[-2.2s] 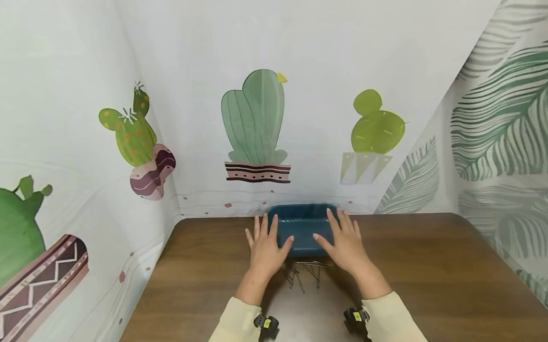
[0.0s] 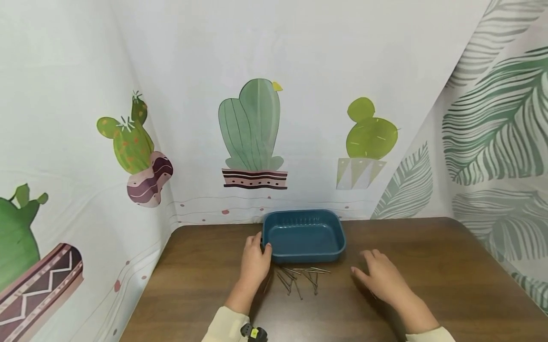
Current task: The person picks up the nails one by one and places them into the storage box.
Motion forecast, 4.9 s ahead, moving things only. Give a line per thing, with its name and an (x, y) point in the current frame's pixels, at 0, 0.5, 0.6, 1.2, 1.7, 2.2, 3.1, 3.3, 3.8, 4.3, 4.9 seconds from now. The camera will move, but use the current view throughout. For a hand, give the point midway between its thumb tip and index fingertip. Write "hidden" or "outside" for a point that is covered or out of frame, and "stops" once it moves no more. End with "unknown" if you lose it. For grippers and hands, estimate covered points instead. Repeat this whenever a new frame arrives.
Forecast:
metal nail: hidden hidden hidden hidden hidden hidden hidden hidden (352, 255) (346, 247) (336, 235)
right hand: (360, 265) (364, 282) (365, 282) (368, 284) (369, 284) (369, 285) (364, 275) (362, 270) (356, 260) (346, 249) (335, 239)

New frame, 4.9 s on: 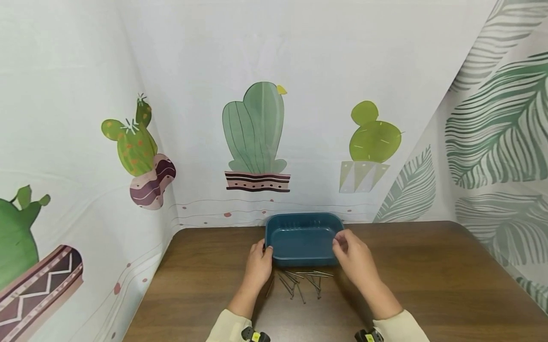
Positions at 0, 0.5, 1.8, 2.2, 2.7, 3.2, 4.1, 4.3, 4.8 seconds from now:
metal nail: (340, 238) (336, 226) (314, 250) stops
right hand: (338, 242) (332, 236) (329, 225) (326, 228) (325, 235) (326, 245) (321, 273) (320, 275) (320, 283)

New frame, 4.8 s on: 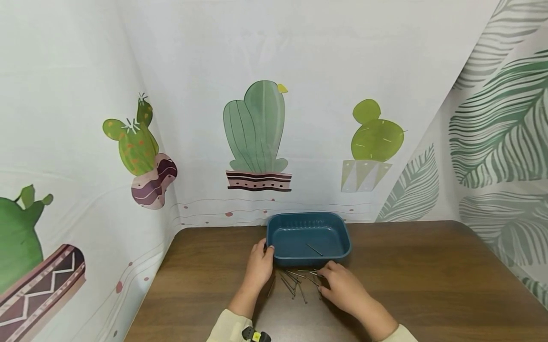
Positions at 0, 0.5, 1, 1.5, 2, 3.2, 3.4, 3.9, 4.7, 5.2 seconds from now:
metal nail: (315, 275) (313, 283) (312, 283) (313, 282) (314, 279) (310, 254) (310, 248) (313, 238) (316, 234) hidden
right hand: (321, 283) (325, 289) (326, 290) (326, 287) (326, 285) (321, 261) (322, 255) (323, 245) (326, 241) (323, 236)

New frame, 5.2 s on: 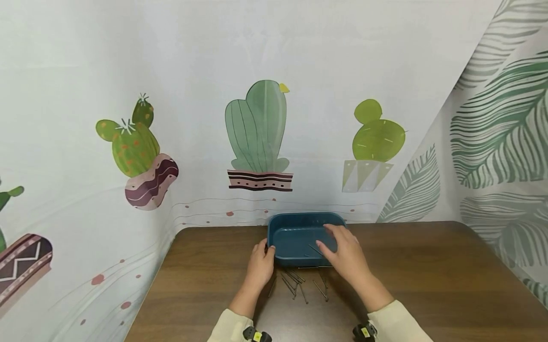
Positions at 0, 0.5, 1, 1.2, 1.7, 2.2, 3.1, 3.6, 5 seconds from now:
right hand: (324, 236) (323, 237) (322, 242) (321, 244) (321, 253) (322, 262) (323, 283) (324, 289) (326, 291)

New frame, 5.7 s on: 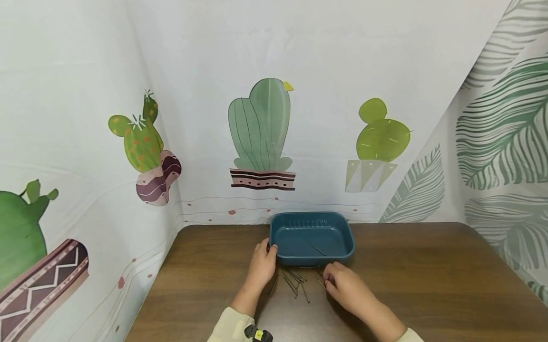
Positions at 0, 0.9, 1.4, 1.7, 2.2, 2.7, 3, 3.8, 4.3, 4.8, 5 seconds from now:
metal nail: (322, 276) (320, 271) (317, 264) (319, 259) (320, 250) (323, 239) (324, 234) (314, 243) stops
right hand: (328, 283) (328, 276) (327, 270) (328, 263) (327, 255) (331, 241) (330, 235) (323, 232) (323, 232) (322, 235) (322, 237)

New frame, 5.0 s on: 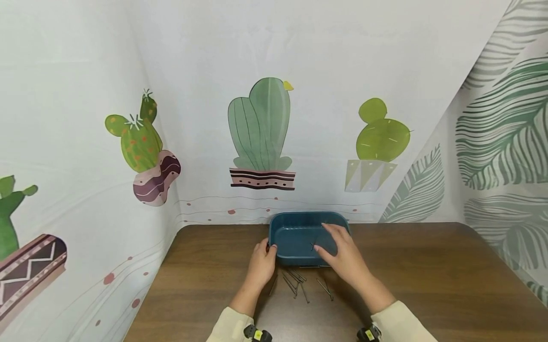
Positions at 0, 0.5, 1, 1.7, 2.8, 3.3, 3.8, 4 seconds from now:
right hand: (321, 237) (321, 243) (318, 254) (316, 272) (322, 292) stops

